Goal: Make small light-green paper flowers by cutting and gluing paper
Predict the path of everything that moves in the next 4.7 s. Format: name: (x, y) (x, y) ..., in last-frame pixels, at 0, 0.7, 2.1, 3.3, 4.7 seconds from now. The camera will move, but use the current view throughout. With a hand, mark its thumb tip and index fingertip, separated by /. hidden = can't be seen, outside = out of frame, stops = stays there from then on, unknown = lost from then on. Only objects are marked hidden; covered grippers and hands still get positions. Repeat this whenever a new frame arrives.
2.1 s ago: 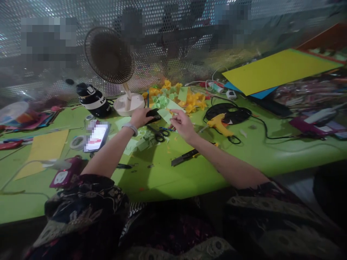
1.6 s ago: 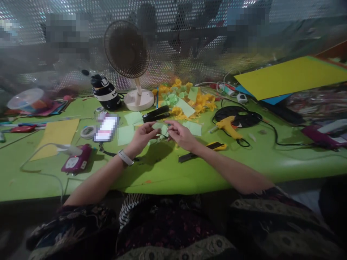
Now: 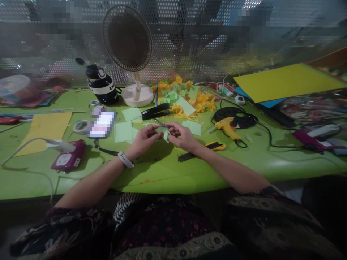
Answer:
left hand: (164, 134)/(163, 129) (163, 132)/(160, 126) (166, 138)/(165, 126) (169, 147)/(167, 131) (165, 140)/(164, 125)
right hand: (167, 138)/(164, 126) (165, 140)/(161, 140) (166, 137)/(165, 137) (165, 139)/(158, 132) (168, 135)/(163, 126)

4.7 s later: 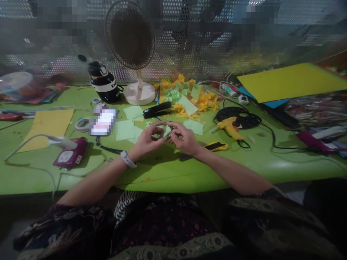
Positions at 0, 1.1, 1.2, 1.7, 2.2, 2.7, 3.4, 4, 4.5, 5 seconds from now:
left hand: (166, 139)/(166, 124) (161, 135)/(164, 121) (161, 135)/(164, 121) (161, 134)/(164, 122) (162, 137)/(166, 125) (164, 135)/(165, 126) (163, 133)/(159, 119) (165, 133)/(163, 121) stops

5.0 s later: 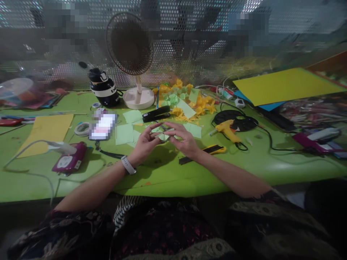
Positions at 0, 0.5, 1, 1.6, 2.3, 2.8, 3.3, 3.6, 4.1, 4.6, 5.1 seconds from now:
left hand: (164, 138)/(162, 125) (163, 137)/(160, 122) (163, 135)/(157, 122) (163, 135)/(158, 121) (158, 132)/(160, 123) (162, 135)/(163, 131) (157, 129)/(160, 126) (158, 131)/(160, 127) (164, 137)/(165, 132) stops
right hand: (168, 137)/(162, 134) (167, 140)/(160, 133) (164, 143)/(157, 130) (168, 131)/(169, 127) (173, 130)/(169, 124) (170, 134)/(165, 126) (175, 130)/(169, 123) (175, 130)/(169, 123) stops

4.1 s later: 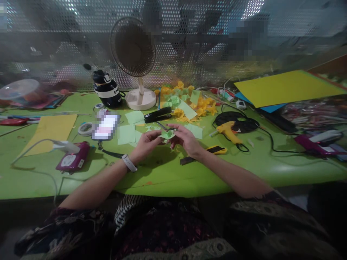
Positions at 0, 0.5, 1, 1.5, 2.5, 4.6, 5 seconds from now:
left hand: (166, 137)/(167, 132) (165, 136)/(166, 134) (166, 136)/(166, 135) (161, 138)/(165, 132) (162, 139)/(160, 145) (164, 139)/(166, 127) (164, 137)/(165, 127)
right hand: (174, 132)/(168, 127) (176, 131)/(169, 126) (176, 131)/(169, 126) (171, 136)/(165, 131) (167, 139)/(166, 141) (169, 138)/(163, 134) (170, 137)/(165, 132)

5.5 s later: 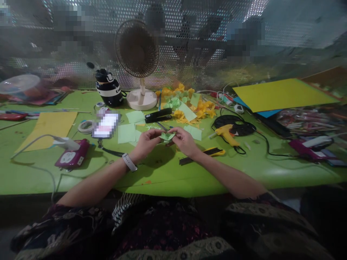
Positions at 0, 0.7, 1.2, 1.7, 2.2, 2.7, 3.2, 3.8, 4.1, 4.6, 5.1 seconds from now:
small light-green paper flower: (168, 136) (167, 137) (167, 134) (165, 133) (172, 119) (172, 119) hidden hidden hidden hidden hidden
black-handled scissors: (165, 129) (165, 129) (165, 129) (165, 129) (165, 129) (165, 129) (165, 129) (164, 132) (166, 132) (176, 133) (170, 133)
folded light-green paper piece: hidden hidden hidden hidden (151, 139) (151, 138) (151, 142) (152, 146) (154, 141) (156, 131) (155, 130)
left hand: (165, 139)/(165, 133) (164, 139)/(166, 136) (166, 135)/(164, 137) (164, 133)/(161, 137) (145, 119)/(144, 121) (150, 139)/(146, 137) (150, 142)/(147, 139) (151, 146)/(149, 146) (155, 142)/(153, 138) (158, 131)/(153, 130) (159, 132)/(157, 132)
right hand: (168, 137)/(168, 135) (167, 138)/(169, 134) (167, 138)/(169, 138) (168, 136)/(169, 138) (179, 125)/(179, 129) (179, 123)/(178, 126) (173, 130)/(171, 133) (170, 137)/(173, 134) (172, 139)/(175, 137) (181, 138)/(184, 138) (169, 139)/(179, 138)

